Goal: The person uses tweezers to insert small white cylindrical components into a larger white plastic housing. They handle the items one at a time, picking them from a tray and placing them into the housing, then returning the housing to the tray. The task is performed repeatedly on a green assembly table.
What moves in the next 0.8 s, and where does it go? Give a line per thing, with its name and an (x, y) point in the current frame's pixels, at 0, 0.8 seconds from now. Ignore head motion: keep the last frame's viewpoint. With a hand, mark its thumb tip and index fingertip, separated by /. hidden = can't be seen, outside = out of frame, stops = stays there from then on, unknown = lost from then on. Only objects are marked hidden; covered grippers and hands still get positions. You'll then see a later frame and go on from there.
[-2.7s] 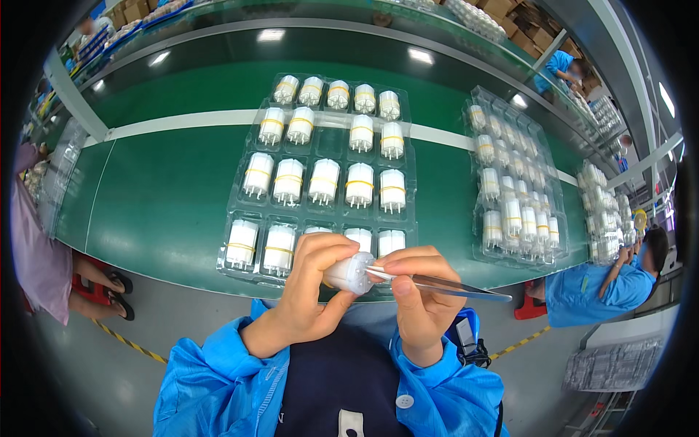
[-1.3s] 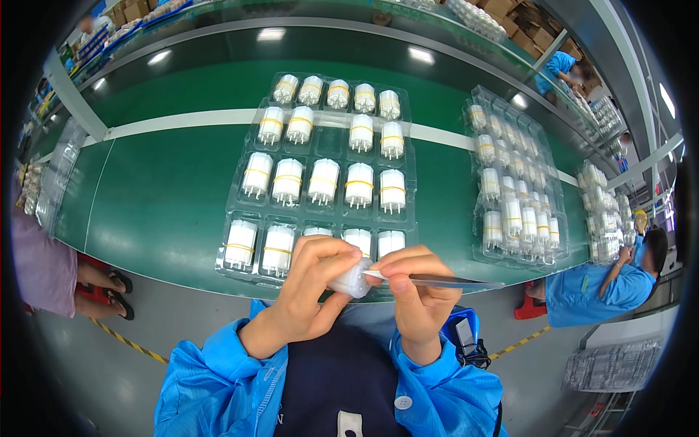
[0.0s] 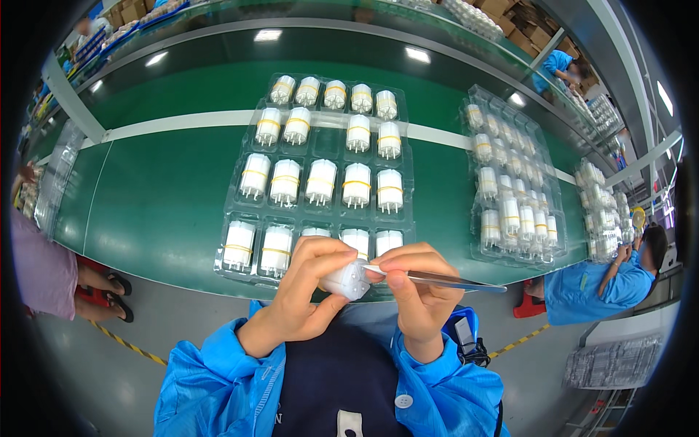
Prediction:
metal tweezers: (436, 280) (426, 297)
left hand: (345, 295)/(353, 254) (359, 291)/(339, 246)
right hand: (383, 273)/(383, 266) (375, 289)/(374, 276)

